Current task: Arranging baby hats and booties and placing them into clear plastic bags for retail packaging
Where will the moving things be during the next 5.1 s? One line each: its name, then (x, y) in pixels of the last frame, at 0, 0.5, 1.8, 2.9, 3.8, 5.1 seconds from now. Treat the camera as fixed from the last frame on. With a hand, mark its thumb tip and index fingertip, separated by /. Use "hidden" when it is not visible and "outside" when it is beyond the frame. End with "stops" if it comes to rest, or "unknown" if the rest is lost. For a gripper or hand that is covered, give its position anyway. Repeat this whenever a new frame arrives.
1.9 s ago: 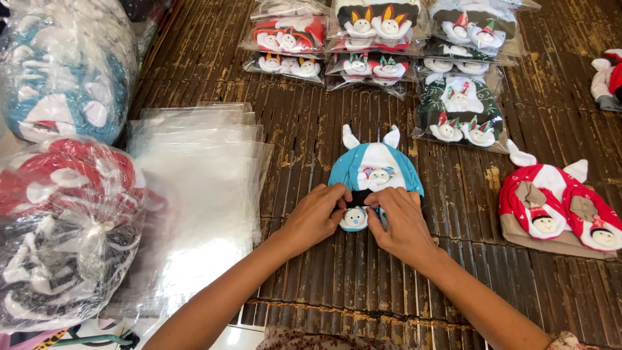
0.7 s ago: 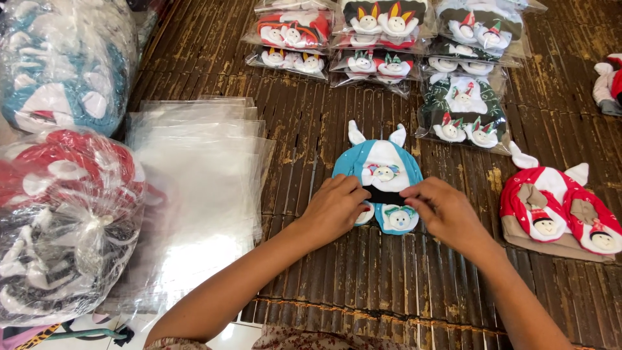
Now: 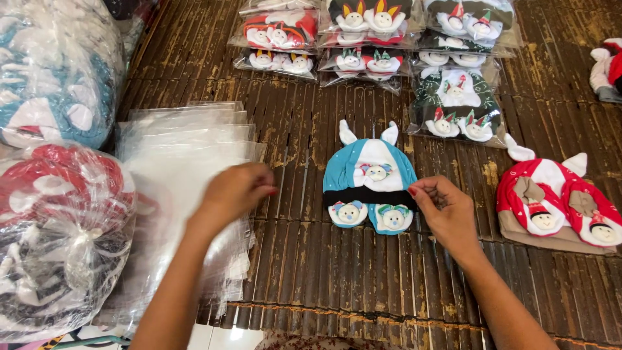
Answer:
blue and white baby hat and booties set: (370, 182) (369, 181) (370, 183) (370, 182) (432, 237) (392, 225)
clear plastic bag: (191, 226) (211, 238) (353, 150) (341, 142) (332, 152) (337, 152)
left hand: (265, 193)/(267, 189) (222, 188)/(220, 184) (338, 181)/(346, 167) (337, 181)/(339, 176) (356, 197)/(359, 196) (368, 184)/(377, 171)
right hand: (412, 190)/(410, 189) (406, 194)/(403, 192) (394, 168)/(389, 182) (362, 175)/(381, 165) (447, 242)/(438, 182) (356, 203)/(360, 192)

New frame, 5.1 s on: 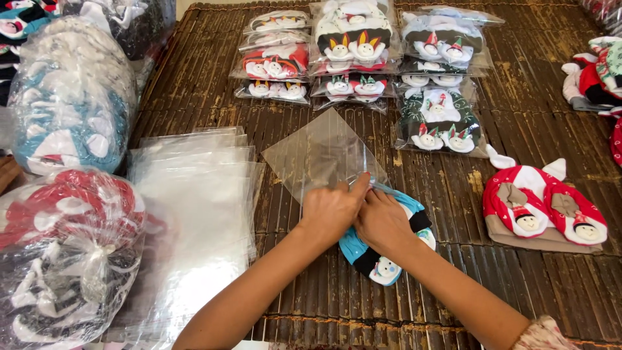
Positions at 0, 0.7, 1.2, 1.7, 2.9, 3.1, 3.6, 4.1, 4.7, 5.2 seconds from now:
blue and white baby hat and booties set: (387, 231) (385, 230) (383, 228) (379, 225) (374, 217) (371, 203) (367, 205) (354, 194) (347, 184) (346, 178)
clear plastic bag: (326, 163) (324, 163) (327, 165) (329, 169) (329, 170) (334, 163) (341, 174) (336, 169) (339, 162) (338, 164)
left hand: (360, 192)/(367, 180) (371, 196)/(374, 183) (366, 197)/(367, 181) (372, 215)/(365, 189) (370, 211)/(370, 183) (373, 214)/(378, 186) (384, 264)/(379, 206) (348, 247)/(345, 201) (322, 218)/(323, 187) (322, 209)/(324, 187)
right hand: (351, 213)/(354, 201) (352, 220)/(351, 190) (354, 232)/(350, 222) (370, 245)/(366, 240) (387, 210)/(390, 196) (390, 202)/(396, 192) (411, 227)/(397, 199) (407, 224)/(410, 166) (389, 209)/(381, 178) (389, 186)/(389, 174)

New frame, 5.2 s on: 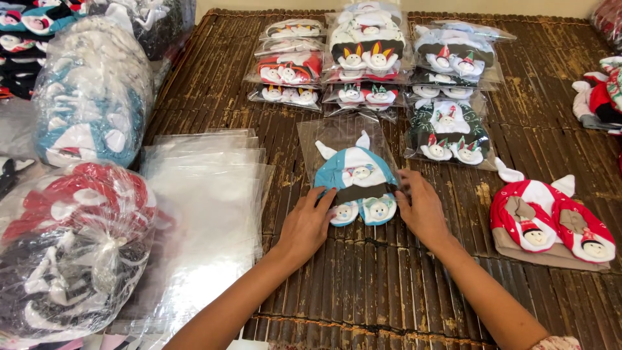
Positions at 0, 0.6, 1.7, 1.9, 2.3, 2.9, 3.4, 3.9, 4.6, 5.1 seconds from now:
blue and white baby hat and booties set: (356, 183) (367, 201) (358, 173) (356, 170) (356, 171) (357, 171) (358, 172) (360, 175) (362, 170) (359, 168)
clear plastic bag: (349, 169) (362, 185) (361, 181) (359, 178) (360, 180) (362, 182) (363, 184) (364, 186) (362, 169) (359, 166)
left hand: (331, 212)/(334, 191) (338, 229)/(347, 215) (374, 230)/(389, 209) (372, 229)/(387, 208) (345, 200)/(345, 173) (332, 211)/(313, 181) (319, 213)/(310, 183) (324, 216)/(306, 188) (313, 204)/(323, 175) (313, 187)/(292, 166)
right hand: (399, 193)/(399, 181) (420, 224)/(421, 216) (355, 204)/(344, 177) (350, 207)/(345, 176) (356, 243)/(364, 204) (430, 194)/(428, 203) (419, 202)/(417, 205) (415, 202)/(414, 208) (415, 204)/(410, 203) (405, 185)/(408, 181)

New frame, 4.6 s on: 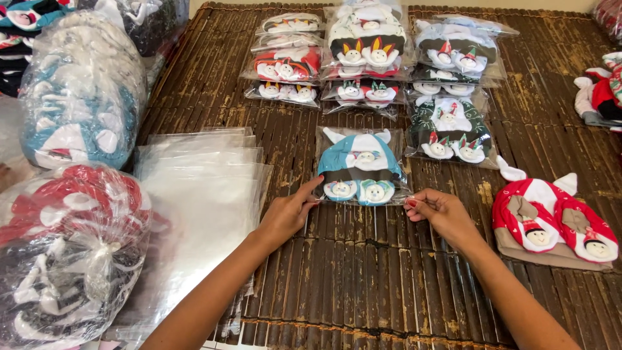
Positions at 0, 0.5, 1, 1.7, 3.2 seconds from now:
blue and white baby hat and booties set: (361, 169) (357, 166) (357, 164) (461, 128) (454, 124)
clear plastic bag: (361, 167) (357, 164) (357, 161) (461, 126) (454, 123)
left hand: (311, 204)/(320, 174) (310, 186)/(289, 165) (321, 191)/(309, 163) (422, 154)/(427, 139) (429, 162)/(453, 140)
right hand: (414, 203)/(409, 202) (404, 184)/(407, 180) (396, 183)/(400, 161) (504, 149)/(507, 132) (470, 173)/(460, 123)

